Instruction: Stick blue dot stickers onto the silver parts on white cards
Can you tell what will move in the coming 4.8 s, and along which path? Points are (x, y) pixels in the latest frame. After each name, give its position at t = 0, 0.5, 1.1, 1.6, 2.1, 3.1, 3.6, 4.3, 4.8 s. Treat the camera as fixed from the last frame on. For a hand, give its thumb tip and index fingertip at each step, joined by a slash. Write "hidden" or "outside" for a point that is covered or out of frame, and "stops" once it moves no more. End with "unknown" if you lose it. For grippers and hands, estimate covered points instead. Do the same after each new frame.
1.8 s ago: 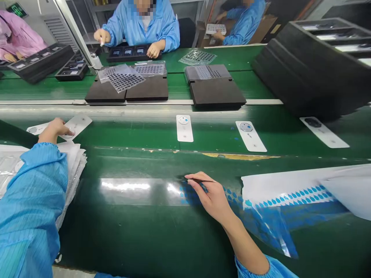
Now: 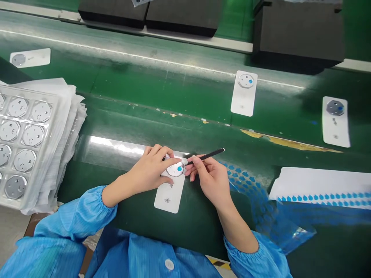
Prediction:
white card with silver disc: (171, 185) (171, 185) (171, 185) (172, 184) (172, 184) (172, 183) (180, 185) (184, 188) (172, 176)
black tweezers: (205, 157) (205, 157) (205, 157) (206, 157) (206, 157) (206, 158) (204, 164) (202, 166) (191, 175)
left hand: (170, 182)/(179, 163) (171, 181)/(180, 162) (171, 180)/(180, 162) (170, 179)/(180, 162) (170, 180)/(180, 162) (170, 181)/(178, 156) (184, 184)/(181, 159) (187, 184)/(182, 160) (178, 163)/(170, 155)
right hand: (192, 156)/(188, 161) (192, 156)/(188, 162) (193, 156)/(188, 161) (193, 156)/(188, 161) (193, 156)/(189, 161) (192, 159)/(187, 162) (195, 170)/(190, 166) (184, 173)/(186, 174) (177, 178)/(176, 177)

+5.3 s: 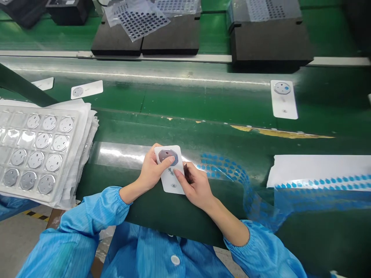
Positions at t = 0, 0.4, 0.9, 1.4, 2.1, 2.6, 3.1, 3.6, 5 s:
white card with silver disc: (172, 169) (159, 157) (160, 154) (163, 150) (225, 85) stops
white card with silver disc: (87, 90) (87, 90) (87, 90) (87, 90) (87, 89) (101, 85) (186, 176) (179, 182) (175, 177)
black tweezers: (187, 172) (182, 172) (182, 172) (190, 169) (210, 152) (224, 140) (214, 151) (216, 152) (201, 152)
blue dot sticker: hidden hidden hidden (157, 131) (233, 85) stops
blue dot sticker: hidden hidden hidden hidden hidden hidden hidden (199, 166) (183, 168)
left hand: (174, 158)/(164, 158) (161, 141)/(155, 138) (159, 136)/(154, 132) (158, 134)/(154, 128) (112, 94)/(108, 90) (100, 80)/(87, 73) (174, 159)/(182, 148) (173, 178)/(178, 160) (175, 176)/(180, 159)
right hand: (175, 172)/(175, 172) (172, 172)/(176, 178) (170, 172)/(174, 177) (182, 166)/(180, 173) (201, 143)/(193, 138) (216, 144)/(203, 147) (208, 151)/(202, 158) (209, 152)/(205, 158) (190, 153)/(190, 160)

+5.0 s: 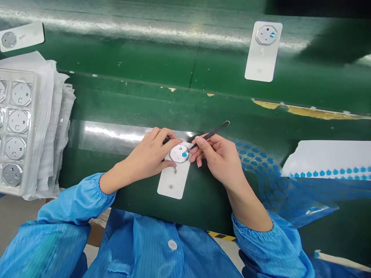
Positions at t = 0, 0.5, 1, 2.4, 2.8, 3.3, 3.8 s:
white card with silver disc: (174, 171) (177, 170) (178, 172) (189, 168) (181, 169) (179, 169) (177, 170)
black tweezers: (209, 135) (209, 136) (217, 148) (203, 149) (194, 164) (195, 166) (193, 162)
blue dot sticker: (184, 154) (185, 154) (185, 155) (184, 144) (181, 146) (177, 150) hidden
left hand: (173, 163)/(181, 143) (173, 163)/(181, 144) (172, 168)/(180, 139) (184, 155)/(173, 137) (178, 145)/(164, 140) (175, 145)/(163, 140) (175, 143)/(164, 139)
right hand: (195, 137)/(193, 144) (196, 137)/(193, 144) (200, 149)/(196, 153) (186, 159)/(183, 158) (180, 163)/(176, 160) (179, 164)/(176, 161) (177, 164)/(177, 166)

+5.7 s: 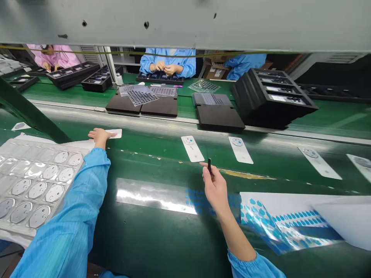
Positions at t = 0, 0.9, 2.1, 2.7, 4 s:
white card with silver disc: (112, 134) (169, 211) (162, 207) (163, 204) (164, 208)
black tweezers: (209, 168) (199, 195) (186, 189) (187, 189) (191, 191)
left hand: (119, 133)/(101, 129) (168, 213)/(176, 194) (166, 220)/(172, 196) (166, 218)/(172, 194) (165, 219)/(165, 195)
right hand: (204, 167)/(199, 165) (192, 196)/(189, 200) (177, 189)/(178, 194) (177, 189)/(178, 194) (180, 191)/(181, 194)

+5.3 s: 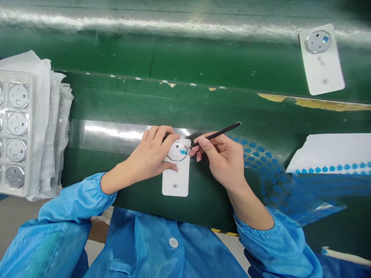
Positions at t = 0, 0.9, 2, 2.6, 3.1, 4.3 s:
black tweezers: (214, 135) (214, 137) (213, 138) (213, 138) (214, 149) (195, 155)
blue dot sticker: (183, 152) (183, 152) (183, 152) (183, 151) (182, 151) (179, 145)
left hand: (174, 167)/(179, 141) (173, 166)/(179, 141) (172, 166)/(180, 141) (173, 165)/(180, 141) (172, 164)/(179, 140) (183, 150)/(172, 138)
right hand: (199, 138)/(196, 143) (195, 138)/(194, 142) (195, 138)/(194, 142) (195, 139)/(193, 142) (195, 148)/(193, 149) (180, 161)/(176, 159)

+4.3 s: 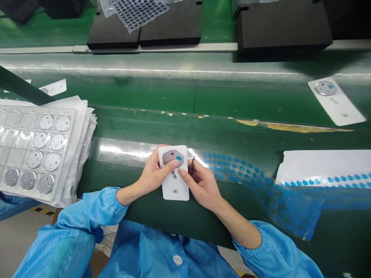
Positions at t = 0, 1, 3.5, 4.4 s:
white card with silver disc: (174, 173) (169, 169) (270, 69) (270, 69)
white card with silver disc: (53, 88) hidden (81, 59) (186, 178)
black tweezers: (192, 166) (186, 170) (232, 139) (228, 141)
blue dot sticker: (179, 158) hidden (254, 67) (254, 67)
left hand: (182, 161)/(174, 153) (171, 153)/(167, 149) (75, 36)/(65, 43) (179, 175)/(188, 156)
right hand: (180, 171)/(178, 170) (174, 173)/(177, 174) (225, 140)/(216, 144) (220, 141)/(214, 146)

